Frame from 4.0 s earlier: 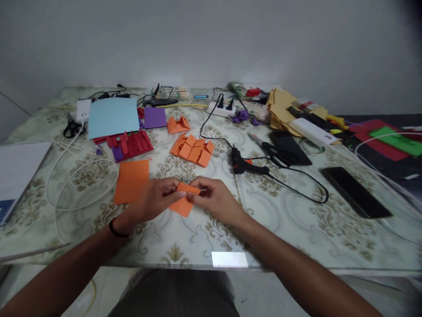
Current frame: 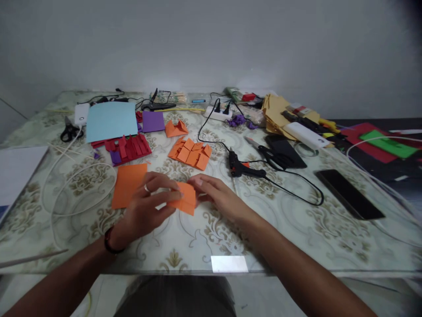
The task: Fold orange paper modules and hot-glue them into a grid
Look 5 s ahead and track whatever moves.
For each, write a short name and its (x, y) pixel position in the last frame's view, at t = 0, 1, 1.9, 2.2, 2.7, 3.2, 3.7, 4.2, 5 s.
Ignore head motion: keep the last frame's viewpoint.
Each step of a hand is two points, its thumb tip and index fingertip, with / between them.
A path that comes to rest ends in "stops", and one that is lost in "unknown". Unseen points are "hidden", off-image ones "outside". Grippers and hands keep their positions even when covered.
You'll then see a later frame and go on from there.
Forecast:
folded orange paper module: (184, 197) (183, 199) (187, 199) (186, 203) (188, 204) (185, 202) (176, 191) (182, 189) (184, 191)
left hand: (175, 195)/(182, 199) (183, 196)/(172, 205) (180, 194)/(176, 199) (183, 200)/(181, 203) (182, 203)/(177, 203) (182, 200)/(179, 203) (175, 187)/(170, 193) (181, 194)/(179, 192) (180, 202)/(185, 184)
right hand: (193, 179)/(191, 188) (186, 199)/(189, 199) (186, 199)/(193, 199) (186, 202)/(189, 205) (188, 205)/(191, 204) (185, 201)/(191, 201) (194, 192)/(196, 191) (187, 190)/(190, 194) (196, 191)/(188, 184)

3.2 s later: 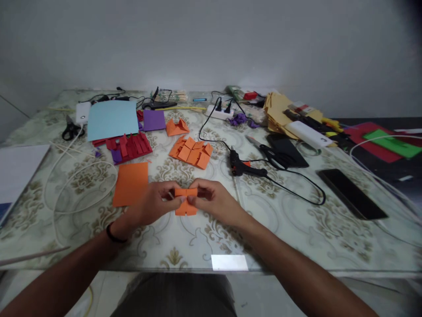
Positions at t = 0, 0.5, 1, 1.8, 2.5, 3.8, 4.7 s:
folded orange paper module: (186, 201) (177, 189) (183, 188) (185, 189) (183, 184) (186, 182) (187, 190)
left hand: (183, 198)/(179, 201) (176, 186)/(170, 192) (181, 192)/(179, 191) (180, 200)/(186, 183) (180, 195)/(185, 188) (176, 190)/(173, 189) (176, 197)/(170, 201)
right hand: (186, 199)/(192, 199) (194, 191)/(197, 190) (187, 188)/(190, 192) (197, 189)/(188, 182) (193, 189)/(189, 186) (196, 190)/(196, 189) (200, 197)/(197, 196)

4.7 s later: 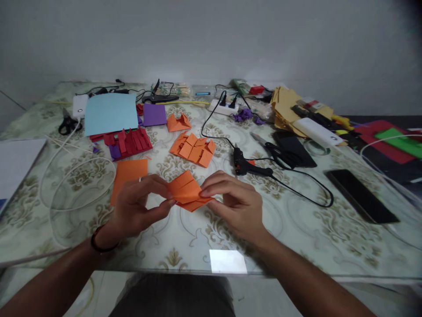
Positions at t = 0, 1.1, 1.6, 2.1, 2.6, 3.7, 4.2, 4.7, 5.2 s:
folded orange paper module: (188, 191) (186, 202) (185, 206) (186, 205) (186, 208) (185, 189) (186, 190) (190, 184) (191, 189)
left hand: (176, 198)/(170, 203) (177, 203)/(179, 196) (182, 209)/(180, 208) (182, 205)/(194, 202) (181, 206)/(199, 202) (185, 196)/(180, 206) (182, 185)/(178, 207) (182, 196)/(179, 187) (186, 204)/(187, 197)
right hand: (201, 198)/(199, 198) (197, 204)/(198, 200) (201, 204)/(196, 202) (201, 204)/(195, 208) (197, 205)/(195, 203) (191, 192)/(196, 196) (187, 191)/(192, 202) (191, 189)/(192, 184) (192, 196)/(193, 194)

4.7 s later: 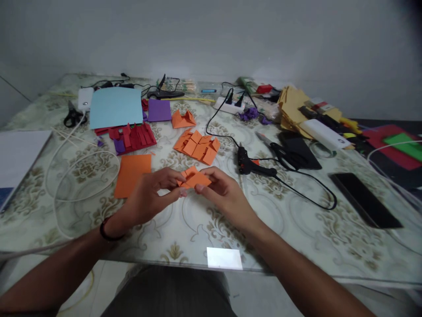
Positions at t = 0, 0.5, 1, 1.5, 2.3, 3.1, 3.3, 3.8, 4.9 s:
folded orange paper module: (194, 180) (196, 185) (196, 186) (197, 185) (194, 186) (198, 203) (197, 201) (190, 196) (191, 182)
left hand: (186, 191)/(184, 182) (190, 199)/(191, 193) (190, 195)/(189, 197) (187, 192)/(181, 189) (189, 195)/(184, 176) (183, 197)/(191, 200) (183, 198)/(189, 201) (188, 198)/(183, 202) (184, 180)/(179, 203)
right hand: (195, 184)/(196, 179) (196, 191)/(198, 190) (196, 190)/(198, 190) (197, 188)/(201, 192) (192, 190)/(198, 187) (198, 200)/(195, 204) (195, 202)/(197, 207) (197, 198)/(198, 202) (196, 186)/(197, 196)

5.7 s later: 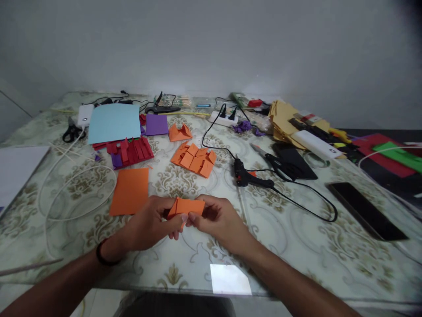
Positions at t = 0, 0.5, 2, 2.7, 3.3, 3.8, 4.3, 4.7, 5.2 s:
folded orange paper module: (187, 208) (179, 202) (186, 213) (189, 215) (191, 226) (192, 223) (188, 215) stops
left hand: (185, 217)/(180, 229) (180, 210)/(174, 227) (188, 218)/(185, 209) (181, 210)/(182, 212) (183, 223)/(183, 225) (183, 218)/(184, 219) (180, 211)/(181, 214) (175, 211)/(178, 214) (181, 213)/(184, 215)
right hand: (181, 221)/(192, 219) (207, 200)/(214, 202) (196, 213)/(197, 219) (194, 211)/(194, 213) (193, 225)/(190, 227) (195, 223)/(193, 224) (193, 211)/(193, 209) (192, 213)/(189, 214) (191, 215)/(191, 217)

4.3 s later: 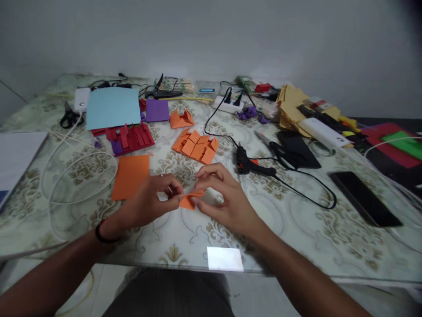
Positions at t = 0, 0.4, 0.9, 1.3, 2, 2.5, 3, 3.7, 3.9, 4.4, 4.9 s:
left hand: (180, 196)/(182, 199) (176, 196)/(179, 198) (181, 197)/(185, 200) (183, 201)/(185, 206) (178, 198)/(179, 204) (180, 202)/(183, 205) (176, 196)/(185, 191) (180, 191)/(182, 188) (180, 191)/(183, 193) (181, 195)/(187, 198) (180, 194)/(188, 196)
right hand: (193, 196)/(194, 194) (193, 197)/(190, 198) (192, 199)/(191, 201) (191, 201)/(191, 205) (201, 200)/(201, 201) (192, 204)/(192, 207) (198, 193)/(200, 194) (191, 191)/(193, 181) (193, 190)/(193, 181) (195, 199)/(186, 189) (193, 209)/(198, 204)

